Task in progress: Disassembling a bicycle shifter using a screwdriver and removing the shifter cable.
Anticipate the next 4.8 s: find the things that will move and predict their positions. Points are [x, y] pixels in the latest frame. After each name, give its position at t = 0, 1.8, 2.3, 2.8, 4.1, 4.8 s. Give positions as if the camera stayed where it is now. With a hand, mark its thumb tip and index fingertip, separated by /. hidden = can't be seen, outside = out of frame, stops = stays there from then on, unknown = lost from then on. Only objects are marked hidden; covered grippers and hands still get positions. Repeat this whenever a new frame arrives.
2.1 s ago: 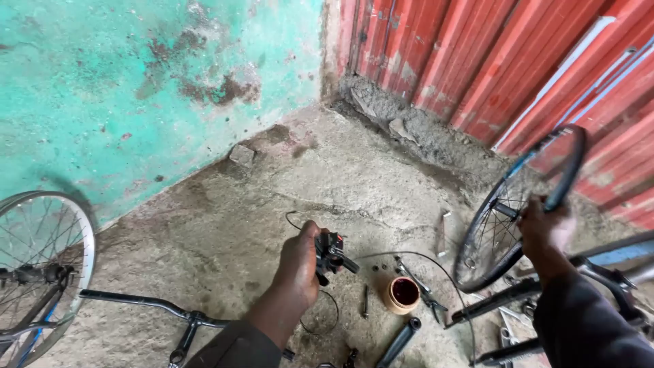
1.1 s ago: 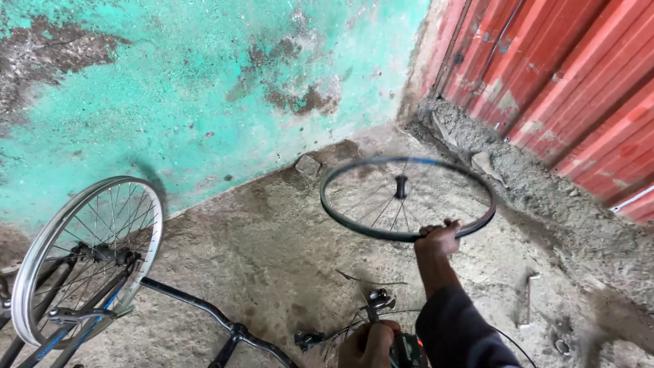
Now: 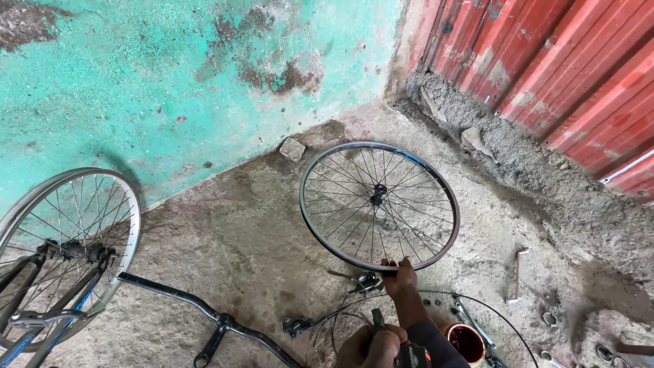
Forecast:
black bicycle wheel rim with blue decal: [379, 203] [374, 193] [370, 188] [385, 193] stops
black bicycle shifter with cable: [409, 354] [398, 342] [404, 336] [410, 330] [433, 326] [448, 335]
left hand: [387, 350]/[399, 339] [405, 357]/[418, 355] unknown
right hand: [409, 258]/[399, 259] [364, 253]/[377, 232] [357, 256]/[357, 248] [374, 244]/[375, 241] [557, 367]/[536, 364] [499, 348]/[489, 329]

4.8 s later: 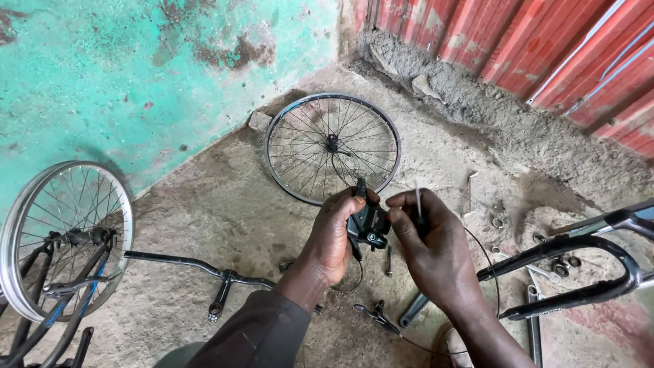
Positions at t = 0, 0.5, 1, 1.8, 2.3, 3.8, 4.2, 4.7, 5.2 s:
screwdriver with dark green handle: [420, 217] [407, 217] [413, 218] [446, 200] [432, 216] stops
left hand: [359, 204]/[373, 205] [353, 195]/[378, 202] [353, 189]/[378, 204] [358, 195]/[367, 199] stops
right hand: [394, 216]/[389, 208] [366, 243]/[381, 208] [384, 236]/[380, 213] [441, 219]/[443, 201] [428, 222]/[422, 213] [433, 214]/[423, 216] [433, 213]/[424, 215] [430, 231]/[423, 225] [425, 225]/[425, 219]

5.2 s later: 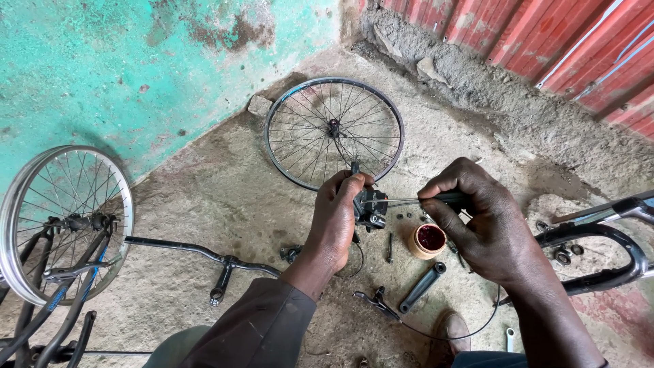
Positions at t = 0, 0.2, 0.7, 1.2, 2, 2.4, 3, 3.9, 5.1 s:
black bicycle shifter with cable: [370, 205] [373, 203] [380, 203] [383, 208] [386, 224] [387, 220] [382, 224] [373, 210] [373, 213]
screwdriver with dark green handle: [434, 199] [434, 194] [445, 194] [470, 206] [422, 206] [442, 207] [414, 216] [440, 216] [410, 234]
left hand: [359, 181]/[371, 187] [361, 185]/[375, 184] [372, 198]/[379, 181] [372, 197]/[387, 184] [379, 205]/[390, 202] [378, 204]/[395, 199] [379, 205]/[391, 203] [364, 193]/[376, 185] [358, 184]/[379, 186]
right hand: [427, 209]/[428, 203] [428, 203]/[432, 181] [442, 193]/[443, 178] [460, 180]/[450, 173] [397, 215]/[399, 212] [416, 203]/[424, 191] [391, 227]/[395, 218] [417, 211]/[407, 205] [388, 209]/[381, 220]

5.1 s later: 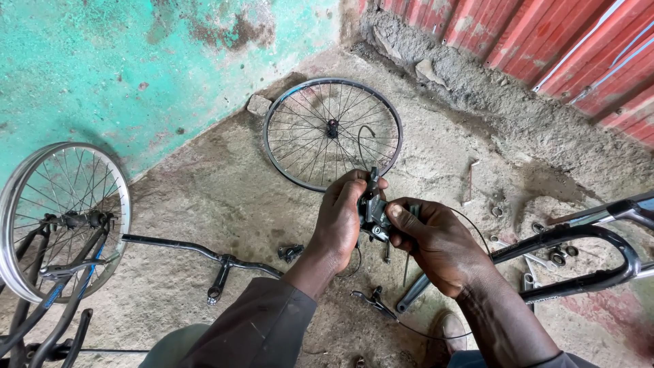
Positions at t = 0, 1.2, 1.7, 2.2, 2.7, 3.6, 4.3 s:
black bicycle shifter with cable: [374, 212] [374, 214] [377, 212] [317, 178] [309, 185] [281, 173] [277, 174]
screwdriver with dark green handle: [412, 233] [434, 234] [435, 233] [400, 264] [386, 276] [384, 265] hidden
small black shifter cover: hidden [420, 185] [420, 183] [376, 225] [374, 249] [376, 240] [354, 230]
left hand: [359, 183]/[380, 185] [364, 179]/[398, 188] [374, 180]/[402, 186] [299, 145]/[315, 151] [298, 151]/[314, 157] [265, 145]/[286, 144] [260, 143]/[277, 145]
right hand: [390, 208]/[382, 219] [438, 188]/[429, 199] [439, 184]/[430, 194] [380, 229]/[381, 237] [380, 253]/[379, 260] [382, 244]/[379, 252] [357, 229]/[364, 236]

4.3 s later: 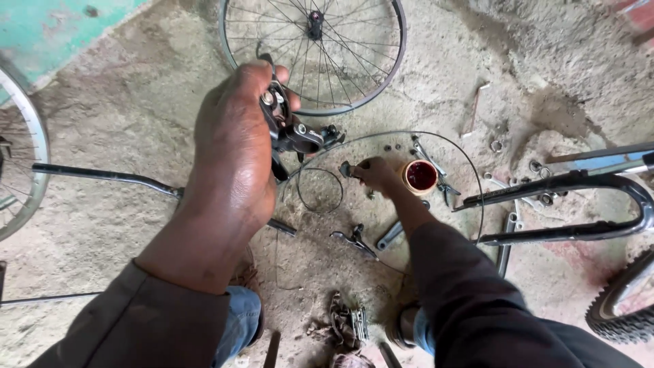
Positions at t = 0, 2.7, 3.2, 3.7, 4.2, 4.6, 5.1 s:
black bicycle shifter with cable: [285, 121] [426, 194] [428, 197] [440, 185] [382, 111] [383, 115] [392, 115]
small black shifter cover: [347, 170] hidden outside outside [613, 220] [421, 171] [418, 178]
round orange jar lid: hidden hidden outside outside outside [425, 172] [427, 182]
left hand: [260, 70]/[285, 74] [444, 168]/[450, 176] [444, 168]/[454, 178] [456, 155]/[467, 160] [384, 64]/[398, 67] [377, 61]/[400, 66] [387, 76]/[387, 76]

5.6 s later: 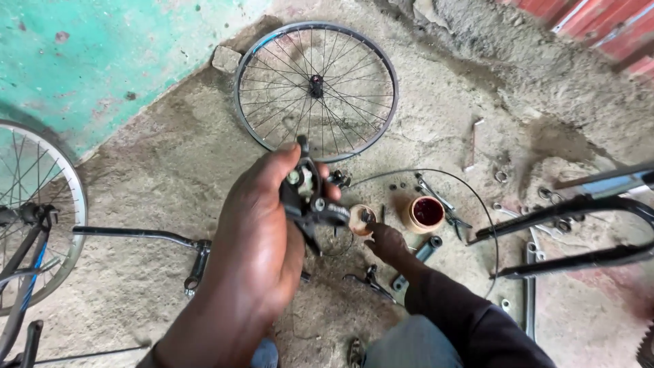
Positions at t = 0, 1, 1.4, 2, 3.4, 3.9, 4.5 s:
black bicycle shifter with cable: [307, 191] [302, 217] [299, 264] [355, 237] [352, 218] [355, 212] [359, 213]
screwdriver with dark green handle: [403, 243] [511, 198] [549, 283] [465, 315] [465, 301] [444, 276] [445, 292]
left hand: [287, 150]/[305, 150] [251, 158]/[312, 161] [191, 211]/[319, 196] [251, 214]/[363, 163] [260, 181]/[351, 149] [275, 173]/[350, 149] [291, 183]/[358, 146]
right hand: [370, 244]/[369, 228] [475, 180]/[452, 178] [612, 317]/[532, 253] [458, 341]/[486, 329] [450, 320]/[470, 313] [426, 300]/[438, 298] [424, 306]/[439, 312]

